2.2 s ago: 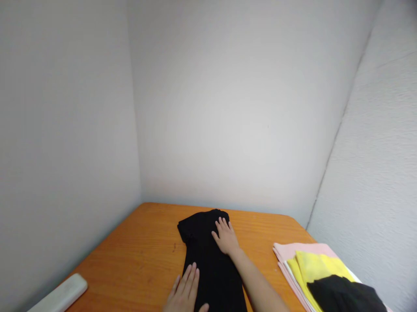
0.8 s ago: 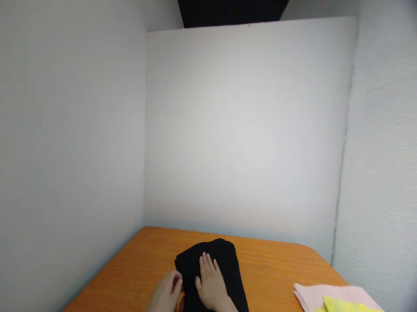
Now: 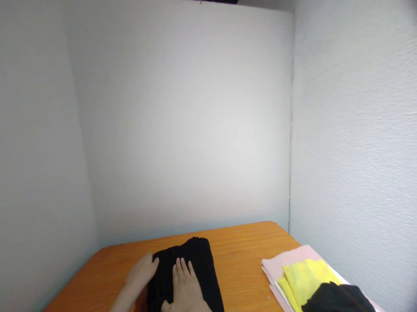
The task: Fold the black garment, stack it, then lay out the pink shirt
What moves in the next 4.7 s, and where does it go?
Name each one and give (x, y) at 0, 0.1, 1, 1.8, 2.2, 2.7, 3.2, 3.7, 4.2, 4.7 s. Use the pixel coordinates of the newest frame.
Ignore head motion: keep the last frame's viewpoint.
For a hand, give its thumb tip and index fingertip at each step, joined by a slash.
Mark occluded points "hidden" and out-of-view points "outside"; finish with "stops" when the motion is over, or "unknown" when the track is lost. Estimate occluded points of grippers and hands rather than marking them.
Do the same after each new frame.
black T-shirt: (189, 282) (190, 282) (195, 285) (194, 288) (194, 281) (195, 291) (195, 311) stops

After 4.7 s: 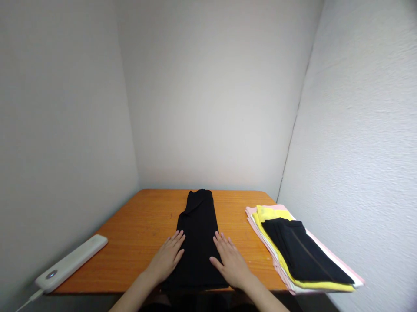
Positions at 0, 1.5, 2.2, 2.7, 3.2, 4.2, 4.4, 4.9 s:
black T-shirt: (197, 236) (197, 236) (198, 229) (199, 223) (201, 218) (201, 209) (201, 209) (206, 217)
left hand: (184, 251)/(187, 237) (165, 294)/(177, 284) unknown
right hand: (211, 259)/(214, 238) (234, 305)/(213, 276) unknown

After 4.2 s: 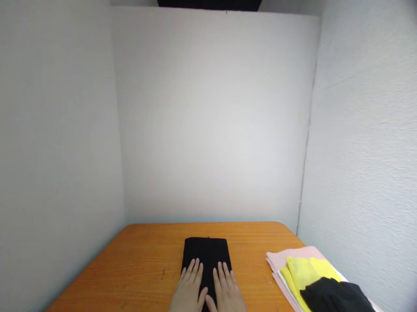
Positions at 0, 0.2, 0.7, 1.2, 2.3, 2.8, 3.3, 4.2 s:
black T-shirt: (207, 264) (207, 264) (214, 277) (271, 300) (360, 311) (335, 286) (167, 260) (132, 196)
pink T-shirt: (281, 263) (281, 263) (281, 263) (281, 263) (281, 263) (276, 282) (206, 279) (43, 271)
stack of folded yellow, white and black clothes: (319, 286) (319, 286) (319, 286) (319, 286) (319, 286) (295, 277) (221, 263) (84, 238)
left hand: (206, 289)/(204, 271) (206, 292)/(203, 278) (202, 256)/(197, 248) (242, 262)/(233, 252) (301, 293)/outside (314, 289)/(313, 283) unknown

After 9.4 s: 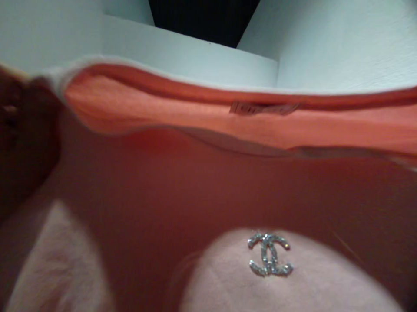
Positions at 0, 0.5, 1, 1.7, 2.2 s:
black T-shirt: (102, 206) (102, 206) (96, 235) (104, 233) (110, 233)
pink T-shirt: hidden (205, 237) (204, 261) stops

